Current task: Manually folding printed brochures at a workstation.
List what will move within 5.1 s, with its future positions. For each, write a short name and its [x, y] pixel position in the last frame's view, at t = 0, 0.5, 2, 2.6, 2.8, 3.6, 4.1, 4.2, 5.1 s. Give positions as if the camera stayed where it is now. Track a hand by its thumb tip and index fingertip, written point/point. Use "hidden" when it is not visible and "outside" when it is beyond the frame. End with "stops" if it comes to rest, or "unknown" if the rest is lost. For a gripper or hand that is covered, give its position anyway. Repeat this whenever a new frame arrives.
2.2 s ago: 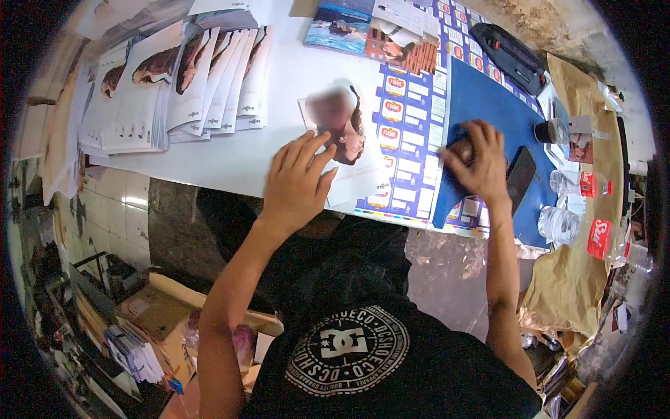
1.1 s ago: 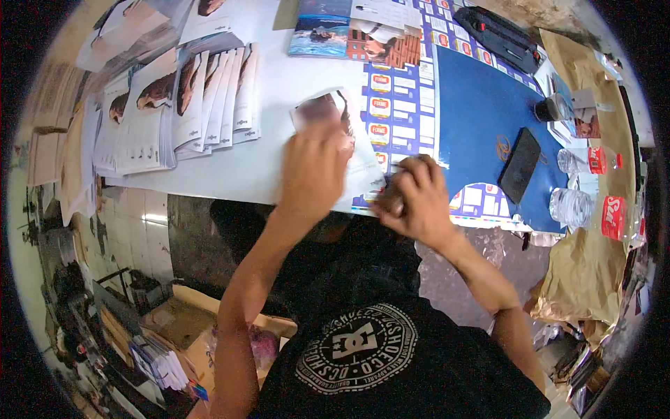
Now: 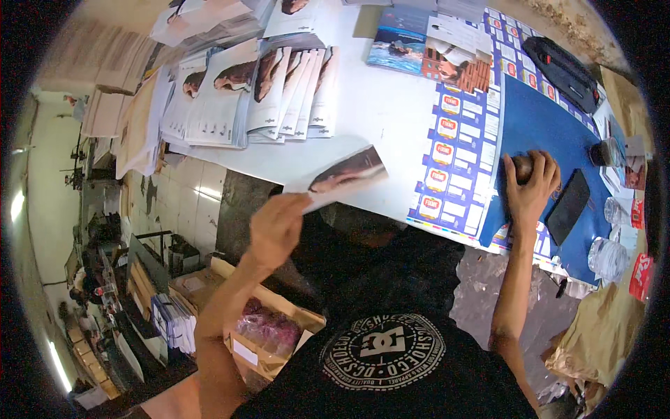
brown wooden creasing tool: [523, 169] [523, 169] hidden hidden hidden [540, 142] [540, 142] [540, 142] [544, 137]
printed brochure: [340, 178] [267, 90] stops
printed brochure: [426, 47] [426, 47] [418, 160] [431, 154] [458, 171] [398, 164] stops
left hand: [300, 214]/[304, 198] [342, 109]/[326, 74] [409, 215]/[408, 186] [424, 204]/[423, 171] [413, 162]/[401, 144] [367, 166]/[366, 151] [366, 163]/[366, 150] [367, 164]/[366, 150] [382, 173]/[386, 153]
right hand: [509, 156]/[532, 150] [506, 157]/[536, 146] [543, 130]/[554, 124] [537, 164]/[492, 150] [491, 158]/[469, 142] [404, 169]/[409, 130] [403, 171]/[407, 133] [403, 171]/[407, 132] [530, 133]/[561, 127]

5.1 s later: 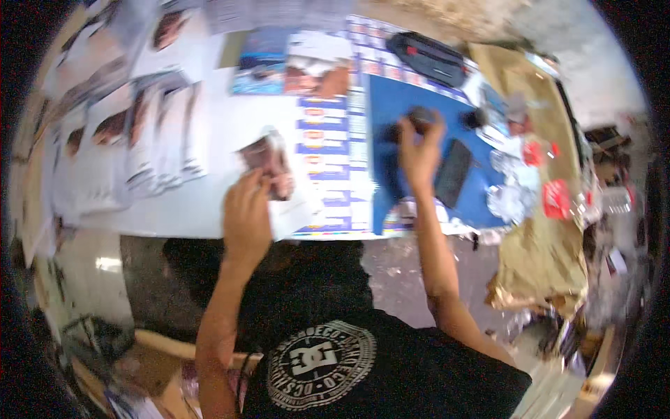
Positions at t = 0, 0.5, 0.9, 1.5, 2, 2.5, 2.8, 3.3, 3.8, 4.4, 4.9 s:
brown wooden creasing tool: [419, 122] [284, 135] [335, 222] [398, 158] [403, 155] [409, 159] stops
printed brochure: [277, 183] [286, 184] [283, 182] [225, 170] [146, 131] stops
printed brochure: [288, 63] [288, 63] [288, 63] [288, 63] [288, 63] [278, 108] [279, 195] [265, 178] [290, 186] [280, 182] [280, 182]
left hand: [265, 197]/[265, 176] [273, 198]/[270, 176] [272, 195]/[269, 172] [202, 222]/[208, 202] [222, 119]/[225, 75] [263, 171]/[267, 149] [257, 250]/[239, 233] [238, 237]/[213, 212] [268, 221]/[248, 195] [250, 201]/[243, 187] [255, 201]/[246, 185]
right hand: [403, 122]/[435, 109] [286, 145]/[271, 123] [326, 234]/[315, 212] [390, 157]/[404, 135] [386, 152]/[411, 131] [367, 188]/[355, 169] [360, 204]/[366, 177] [348, 179]/[362, 145] [330, 179]/[321, 162] [292, 196]/[293, 156] [291, 199]/[292, 159]

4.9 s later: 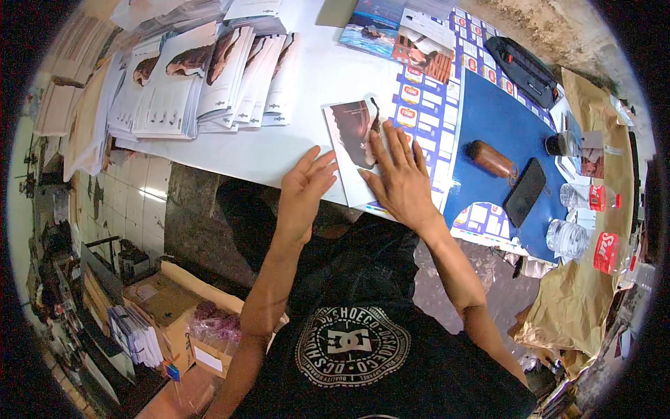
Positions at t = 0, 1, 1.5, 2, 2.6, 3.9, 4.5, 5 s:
brown wooden creasing tool: [491, 159] [491, 159] [491, 159] [386, 165] [407, 211] [488, 171] stops
printed brochure: [358, 150] [359, 151] [364, 147] [358, 148] [365, 149] [226, 64] stops
printed brochure: [398, 35] [398, 35] [398, 35] [398, 35] [398, 35] [391, 51] [338, 185] [359, 206]
left hand: [329, 163]/[321, 145] [351, 174]/[351, 145] [352, 174]/[353, 147] [349, 175]/[350, 150] [355, 171]/[352, 144] [382, 95]/[367, 60] [291, 183]/[266, 172] [318, 210]/[287, 169]

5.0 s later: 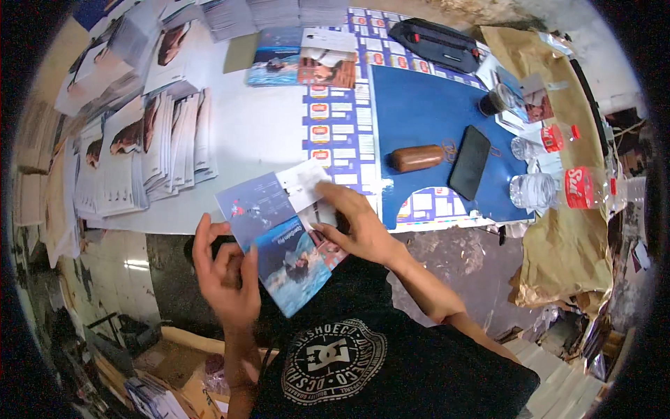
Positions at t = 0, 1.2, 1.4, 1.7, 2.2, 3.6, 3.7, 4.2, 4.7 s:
brown wooden creasing tool: [417, 158] [417, 158] [417, 158] [417, 158] [417, 158] [361, 183] [312, 193] [307, 169] [410, 147]
printed brochure: [290, 233] [284, 192] [283, 181] [279, 178] [278, 181] [282, 179] [280, 179] [282, 177] [286, 205]
left hand: [253, 246]/[217, 218] [258, 215]/[245, 199] [256, 206]/[252, 190] [254, 200]/[253, 186] [255, 201]/[254, 186] [285, 205]/[272, 178] [287, 204]/[274, 178] [285, 202]/[272, 177] [325, 249]/[326, 217]
right hand: [324, 225]/[324, 183] [308, 188]/[307, 157] [302, 190]/[304, 151] [300, 186]/[303, 147] [300, 187]/[299, 148] [355, 188]/[358, 162] [308, 195]/[308, 170] [300, 182]/[300, 160] [401, 143]/[411, 129]

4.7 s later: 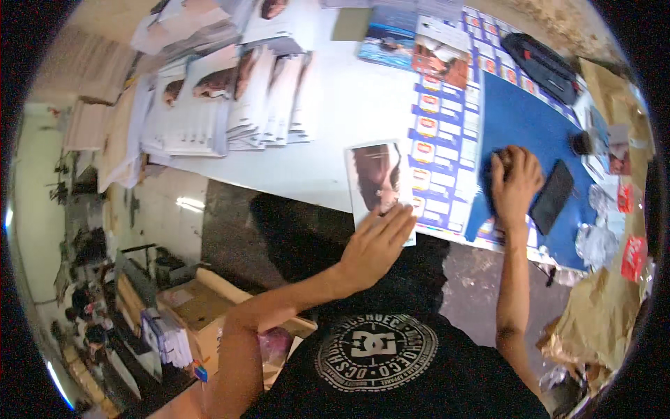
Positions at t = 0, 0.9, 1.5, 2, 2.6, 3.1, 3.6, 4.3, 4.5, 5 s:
brown wooden creasing tool: [506, 163] [508, 163] [517, 166] [517, 166] [517, 166] [517, 166] [517, 166] [481, 169] [405, 181] [409, 175]
printed brochure: [379, 189] [231, 84] stops
printed brochure: [415, 44] [408, 51] [341, 206] [395, 171] [381, 163] stops
left hand: [400, 241]/[411, 210] [386, 76]/[389, 46] [301, 218]/[293, 211] [339, 172]/[319, 154] [348, 178]/[343, 164] [351, 180]/[347, 163] [359, 176]/[348, 149] [369, 186]/[372, 160] stops
right hand: [497, 157]/[509, 146] [489, 173]/[502, 158] [386, 228]/[385, 190] [457, 161]/[446, 157] [389, 179]/[389, 147] [385, 182]/[386, 150] [385, 183]/[387, 149] [468, 170]/[485, 153] [396, 188]/[406, 158] [400, 181]/[407, 157]

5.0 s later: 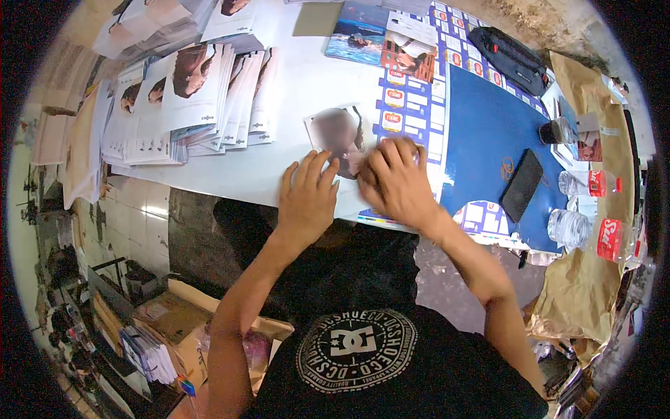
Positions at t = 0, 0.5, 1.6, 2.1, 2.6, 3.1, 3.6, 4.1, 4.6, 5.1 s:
brown wooden creasing tool: [373, 173] [467, 162] [479, 171] [479, 171] [479, 171] [479, 171] [479, 171] [479, 171] [402, 186] [359, 137]
printed brochure: [340, 159] [344, 187] [200, 85] stops
printed brochure: [383, 39] [383, 39] [356, 116] [327, 189] [367, 160] [343, 161] stops
left hand: [333, 184]/[333, 159] [351, 232]/[370, 209] [351, 179]/[332, 136] [267, 224]/[267, 216] [291, 193]/[282, 174] [304, 180]/[305, 163] [308, 181]/[307, 162] [338, 187]/[340, 164] unknown
right hand: [364, 178]/[369, 155] [456, 157]/[470, 145] [399, 201]/[413, 165] [360, 212]/[381, 161] [419, 146]/[405, 148] [353, 181]/[353, 146] unknown

